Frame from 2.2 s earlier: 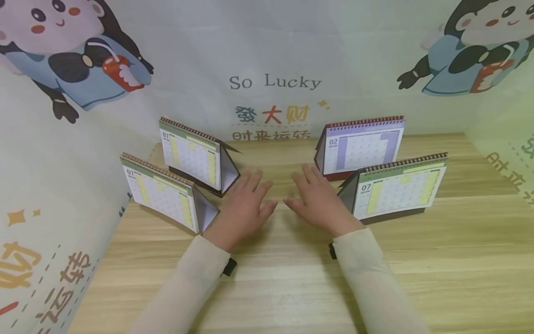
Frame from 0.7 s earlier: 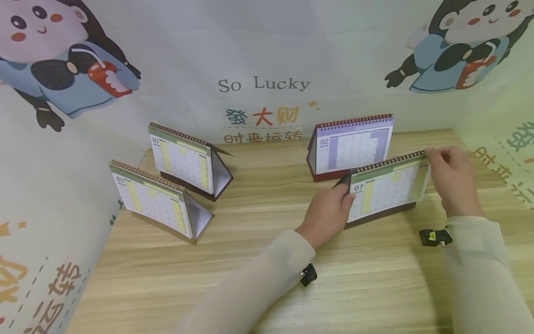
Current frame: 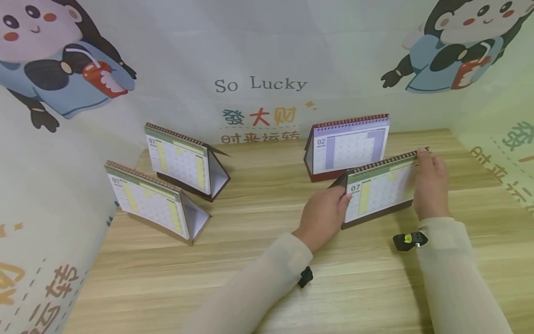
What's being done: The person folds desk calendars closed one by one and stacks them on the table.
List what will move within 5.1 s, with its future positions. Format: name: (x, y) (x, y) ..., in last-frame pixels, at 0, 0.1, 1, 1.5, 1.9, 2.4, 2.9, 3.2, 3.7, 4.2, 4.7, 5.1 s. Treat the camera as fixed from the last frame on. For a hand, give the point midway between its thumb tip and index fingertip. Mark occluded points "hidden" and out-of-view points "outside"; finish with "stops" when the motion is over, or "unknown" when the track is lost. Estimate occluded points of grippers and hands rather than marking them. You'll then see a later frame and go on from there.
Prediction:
left hand: (338, 196) (337, 196) (327, 186) (336, 180) (344, 173) (345, 173) (346, 172) (346, 174) (345, 177) (341, 179) (346, 176) (342, 179)
right hand: (401, 153) (401, 154) (402, 156) (402, 157) (402, 157) (402, 156) (402, 157) (403, 158) (403, 160) (401, 142) (386, 148) (387, 147)

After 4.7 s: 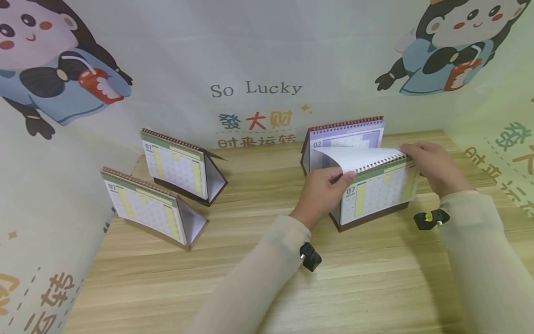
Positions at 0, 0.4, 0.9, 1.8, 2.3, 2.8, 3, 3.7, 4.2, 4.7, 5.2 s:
right hand: (382, 149) (382, 149) (389, 146) (390, 154) (390, 154) (390, 154) (391, 154) (391, 154) (392, 152) (413, 140) (445, 122)

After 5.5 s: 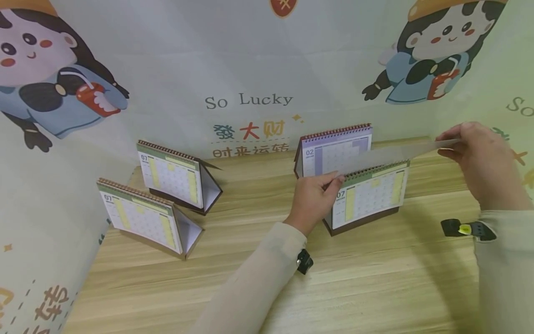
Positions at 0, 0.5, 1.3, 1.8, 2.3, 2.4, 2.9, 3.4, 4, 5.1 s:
left hand: (333, 175) (332, 175) (330, 175) (329, 176) (328, 177) (328, 177) (328, 179) (325, 181) (322, 194) (325, 197)
right hand: (430, 133) (420, 152) (397, 176) (389, 171) (387, 167) (387, 165) (376, 165) (373, 170) (370, 174) (368, 181)

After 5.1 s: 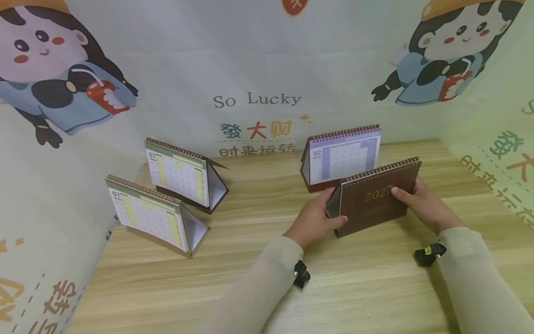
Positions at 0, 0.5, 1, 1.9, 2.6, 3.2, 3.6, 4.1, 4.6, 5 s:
brown 2027 desk calendar: (376, 197) (383, 186) (377, 176) (340, 180) (312, 190) (296, 209) (292, 225) (291, 228) (290, 232) (291, 232)
left hand: (332, 198) (334, 193) (329, 181) (295, 183) (268, 185) (255, 199) (250, 211) (249, 216) stops
right hand: (376, 182) (382, 171) (383, 162) (351, 167) (329, 176) (313, 193) (307, 205) (307, 208) stops

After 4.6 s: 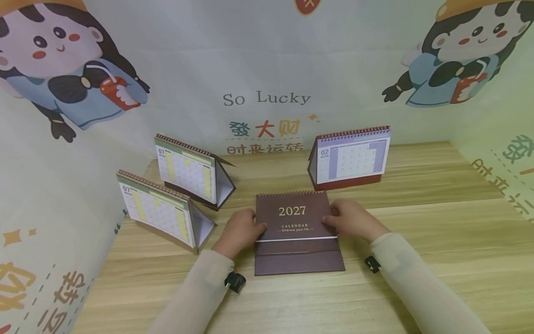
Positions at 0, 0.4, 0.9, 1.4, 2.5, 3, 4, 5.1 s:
brown 2027 desk calendar: (296, 231) (297, 232) (298, 232) (297, 232) (297, 232) (298, 234) (298, 231) (348, 225)
left hand: (256, 219) (256, 217) (270, 208) (281, 215) (281, 215) (277, 212) (251, 211) (293, 203)
right hand: (315, 213) (315, 210) (306, 199) unknown

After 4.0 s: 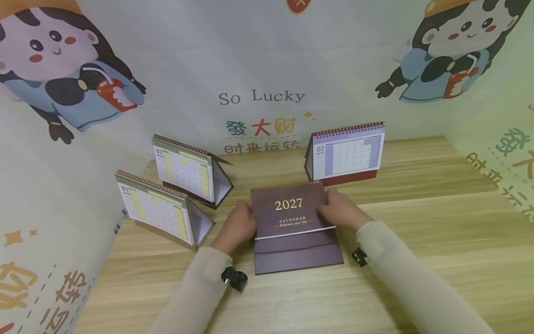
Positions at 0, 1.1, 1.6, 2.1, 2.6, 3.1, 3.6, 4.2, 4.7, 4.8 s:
brown 2027 desk calendar: (294, 226) (342, 219) (386, 220) (410, 223) (409, 227) (399, 227) stops
left hand: (248, 209) (289, 200) (328, 204) (352, 211) (359, 221) (318, 175) (309, 151) (306, 156) stops
right hand: (311, 200) (353, 187) (390, 190) unknown

